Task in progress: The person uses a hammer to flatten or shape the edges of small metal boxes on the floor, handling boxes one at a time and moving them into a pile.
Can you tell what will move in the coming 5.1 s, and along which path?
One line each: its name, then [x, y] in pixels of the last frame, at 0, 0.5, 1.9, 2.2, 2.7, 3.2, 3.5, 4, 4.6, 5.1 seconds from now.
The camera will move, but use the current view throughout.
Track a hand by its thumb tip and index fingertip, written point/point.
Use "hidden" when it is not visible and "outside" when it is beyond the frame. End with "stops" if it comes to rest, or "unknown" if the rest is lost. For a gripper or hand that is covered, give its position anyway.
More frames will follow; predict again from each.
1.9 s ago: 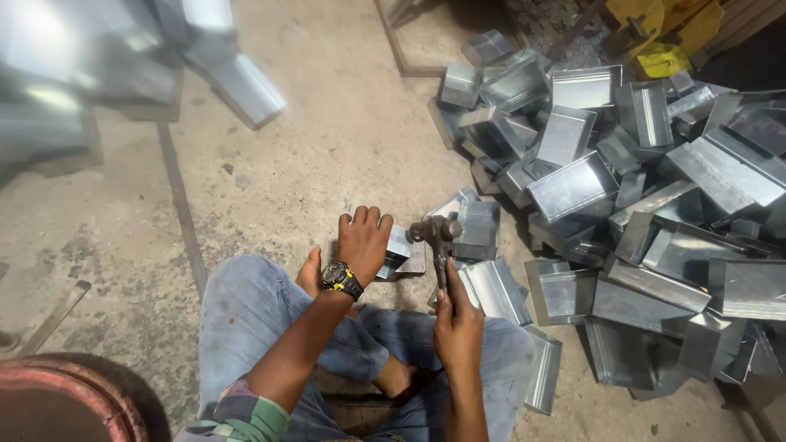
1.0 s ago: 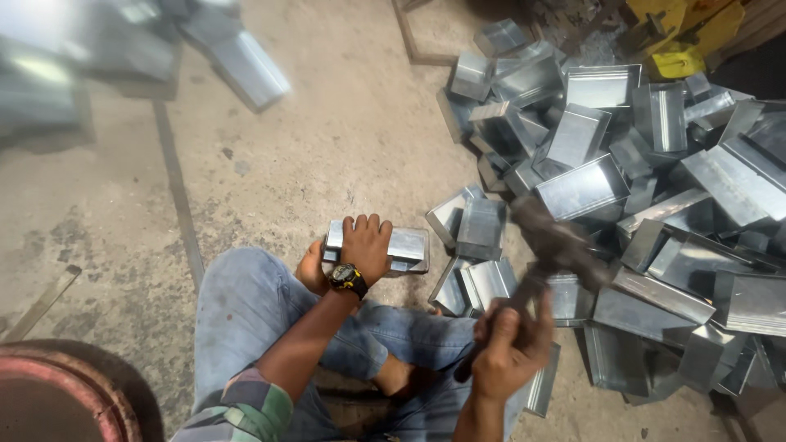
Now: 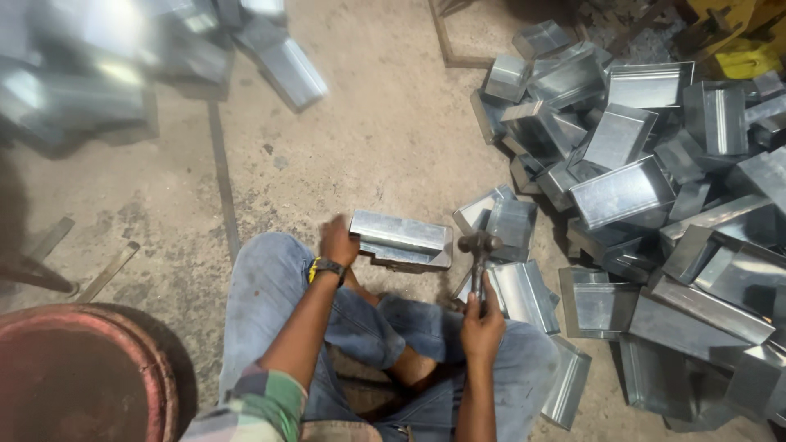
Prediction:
ball-peen hammer: [479, 262] [663, 304] [471, 257] [485, 263] [485, 271] [470, 292] [479, 285] [480, 297] [453, 305] [458, 308]
small sheet-metal box: [398, 238] [427, 241] [425, 237] [425, 237] [422, 245] [410, 245] [355, 127] hidden hidden hidden
small sheet-metal box: [511, 228] [511, 228] [511, 228] [511, 228] [511, 228] [511, 228] [511, 228] [511, 228] [511, 232] [441, 222]
left hand: [354, 232]/[337, 211] [426, 229]/[428, 222] [423, 227]/[426, 220] [423, 229]/[428, 220] [410, 237]/[417, 190] [386, 242]/[381, 245] [337, 149]/[346, 150] [379, 186]/[377, 183] [493, 256]/[498, 252] [470, 255]/[471, 249]
right hand: [471, 299]/[486, 278] [582, 328]/[634, 319] [473, 297]/[487, 273] [471, 305]/[489, 283] [468, 307]/[488, 287] [462, 303]/[477, 292] [467, 302]/[483, 289] [467, 316]/[483, 304] [445, 311]/[459, 302] [446, 312]/[458, 300]

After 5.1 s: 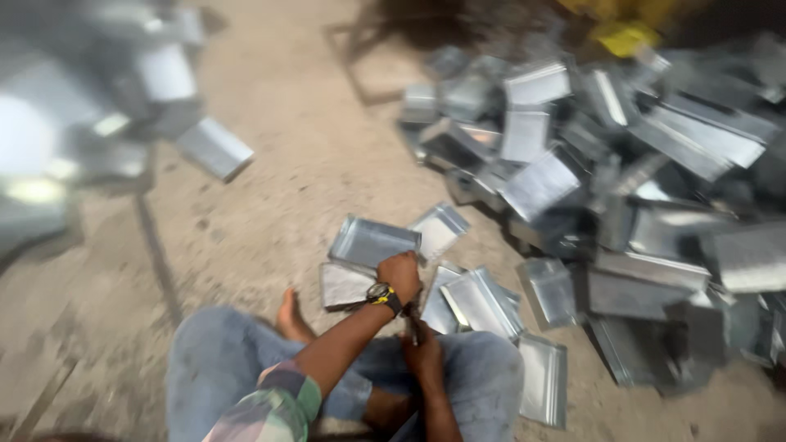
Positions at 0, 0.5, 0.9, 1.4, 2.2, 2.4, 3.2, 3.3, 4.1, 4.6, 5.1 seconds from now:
ball-peen hammer: [413, 324] [417, 309] [462, 280] [418, 264] [422, 274] [428, 272] [421, 266] [440, 275] [443, 263] [408, 268] [407, 272]
small sheet-metal box: [375, 244] [363, 259] [357, 248] [354, 257] [366, 276] [370, 264] [349, 254] [354, 273] [354, 271] [347, 273] [346, 270]
left hand: [410, 269]/[410, 262] [376, 257]/[355, 224] [360, 251]/[343, 221] [359, 271]/[344, 231] [356, 251]/[349, 241] [355, 275]/[352, 251] [368, 273]/[350, 229] [369, 283]/[352, 237] [349, 264]/[349, 253] [352, 277]/[347, 257] [348, 272]/[346, 255]
right hand: [401, 332]/[411, 316] [415, 327]/[426, 312] [433, 321]/[465, 298] [414, 311]/[434, 284] [419, 307]/[431, 290] [424, 306]/[435, 290] [413, 312]/[430, 289] [417, 315]/[440, 290] [434, 303]/[451, 280] [419, 295]/[428, 276] [406, 303]/[421, 280]

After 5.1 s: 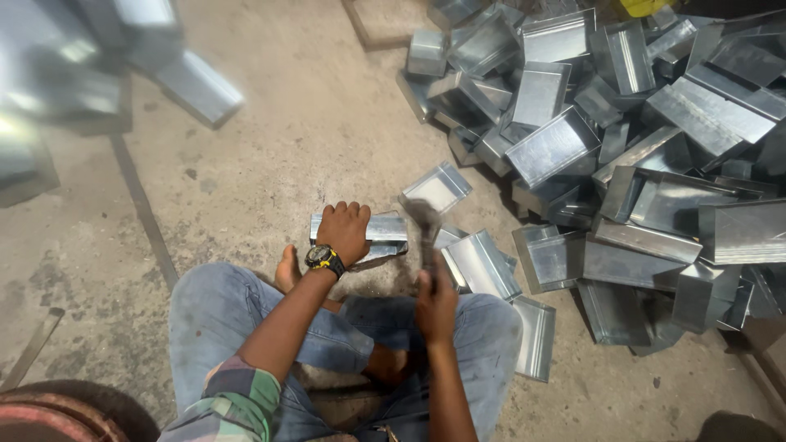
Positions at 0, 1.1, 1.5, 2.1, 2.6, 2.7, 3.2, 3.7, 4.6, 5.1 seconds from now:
ball-peen hammer: [427, 239] [421, 234] [418, 217] [511, 234] [425, 234] [441, 233] [447, 241] [372, 218] [440, 241] [409, 244]
small sheet-metal box: [360, 235] [365, 231] [369, 225] [350, 235] [353, 235] [352, 232] [363, 236] [384, 227] [352, 239] [348, 239]
left hand: [364, 236]/[363, 219] [339, 226]/[341, 210] [354, 216]/[356, 206] [353, 239]/[350, 226] [351, 232]/[351, 222] [350, 232]/[351, 222] [358, 241]/[356, 221] [360, 242]/[351, 225] [358, 244]/[357, 227] [353, 243]/[355, 223]
right hand: [426, 270]/[441, 248] [417, 281]/[436, 250] [423, 259]/[435, 227] [482, 283]/[517, 254] [424, 271]/[438, 245] [432, 278]/[448, 253] [437, 287]/[456, 256] [390, 268]/[399, 232] [430, 286]/[447, 258] [412, 283]/[423, 260]

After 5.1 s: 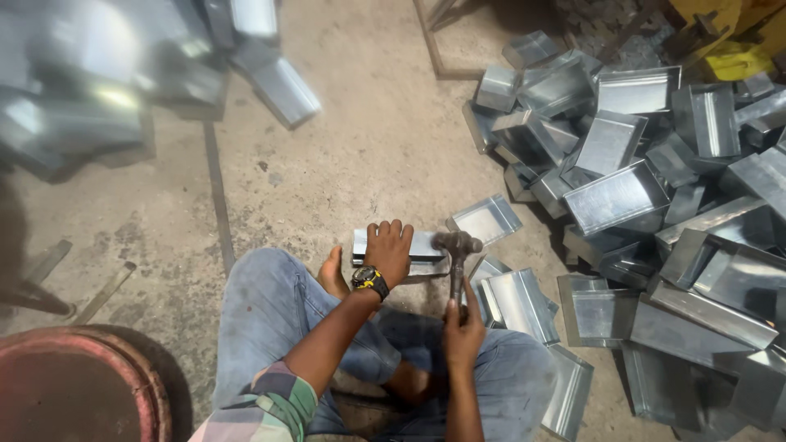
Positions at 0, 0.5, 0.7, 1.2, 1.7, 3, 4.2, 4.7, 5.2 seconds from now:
ball-peen hammer: [457, 264] [508, 278] [513, 295] [512, 305] [503, 299] [494, 298] [513, 277] [492, 270] [541, 253]
small sheet-metal box: [398, 248] [361, 208] outside hidden hidden hidden hidden hidden hidden
small sheet-metal box: [484, 223] [484, 223] [484, 223] [484, 223] [488, 223] [434, 239] [433, 230] [430, 233] [426, 248]
left hand: [402, 252]/[407, 233] [332, 187]/[339, 190] [133, 65]/[157, 68] [387, 220]/[388, 211] [477, 257]/[477, 247] [396, 232]/[390, 229] [442, 236]/[433, 197] [441, 247]/[431, 202] [434, 265]/[428, 216]
right hand: [453, 303]/[467, 282] [489, 304]/[502, 294] [491, 311]/[505, 305] [491, 316]/[506, 310] [480, 314]/[497, 310] [479, 306]/[496, 300] [493, 312]/[513, 293] [479, 308]/[493, 290] [502, 292]/[523, 277]

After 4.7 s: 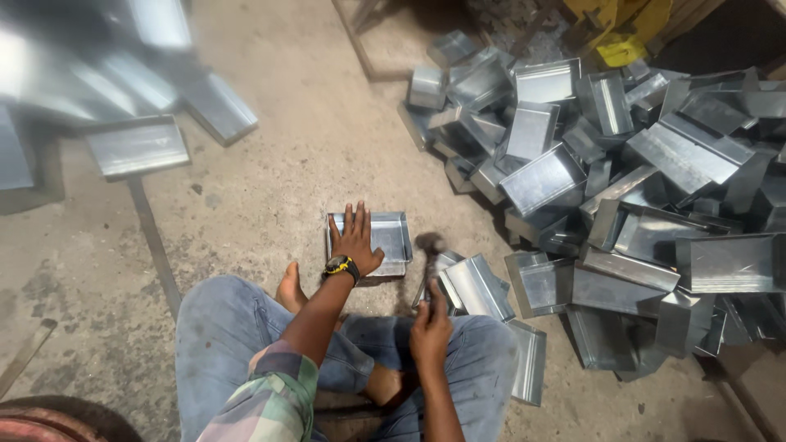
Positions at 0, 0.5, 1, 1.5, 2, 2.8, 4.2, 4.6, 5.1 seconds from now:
ball-peen hammer: [431, 263] [471, 239] [438, 260] [473, 265] [477, 254] [445, 258] [469, 254] [454, 257] [421, 260]
left hand: [380, 250]/[364, 208] [376, 269]/[364, 221] [357, 236]/[357, 223] [378, 245]/[363, 203] [377, 257]/[366, 229] [360, 227]/[362, 224] [370, 248]/[369, 230] [361, 253]/[359, 229] [338, 259]/[328, 244]
right hand: [424, 301]/[434, 281] [442, 281]/[458, 264] [433, 292]/[443, 276] [447, 305]/[464, 289] [457, 297]/[472, 279] [437, 291]/[450, 273] [450, 298]/[466, 275] [449, 301]/[456, 283] [408, 294]/[411, 277]

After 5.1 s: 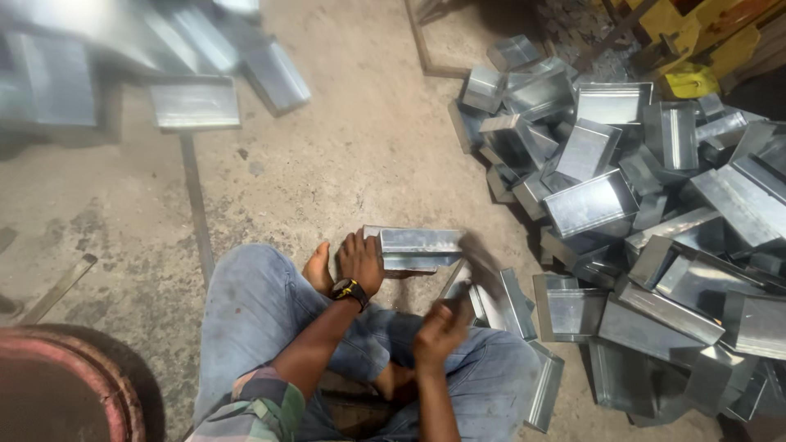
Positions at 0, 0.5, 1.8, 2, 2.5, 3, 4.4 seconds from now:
ball-peen hammer: [470, 277] [490, 246] [437, 269] [461, 282] [501, 288] [503, 291] [496, 267]
small sheet-metal box: [415, 249] [423, 252] [419, 249] [408, 241] [397, 249] [398, 250] [422, 248]
left hand: [379, 256]/[372, 240] [384, 258]/[377, 242] [379, 256]/[370, 233] [382, 230]/[372, 217] [432, 257]/[425, 235] [409, 252]/[411, 237] [384, 250]/[377, 247]
right hand: [450, 310]/[455, 293] [457, 285]/[477, 266] [428, 305]/[446, 281] [453, 317]/[477, 299] [481, 322]/[505, 310] [474, 314]/[494, 296] [470, 293]/[486, 287]

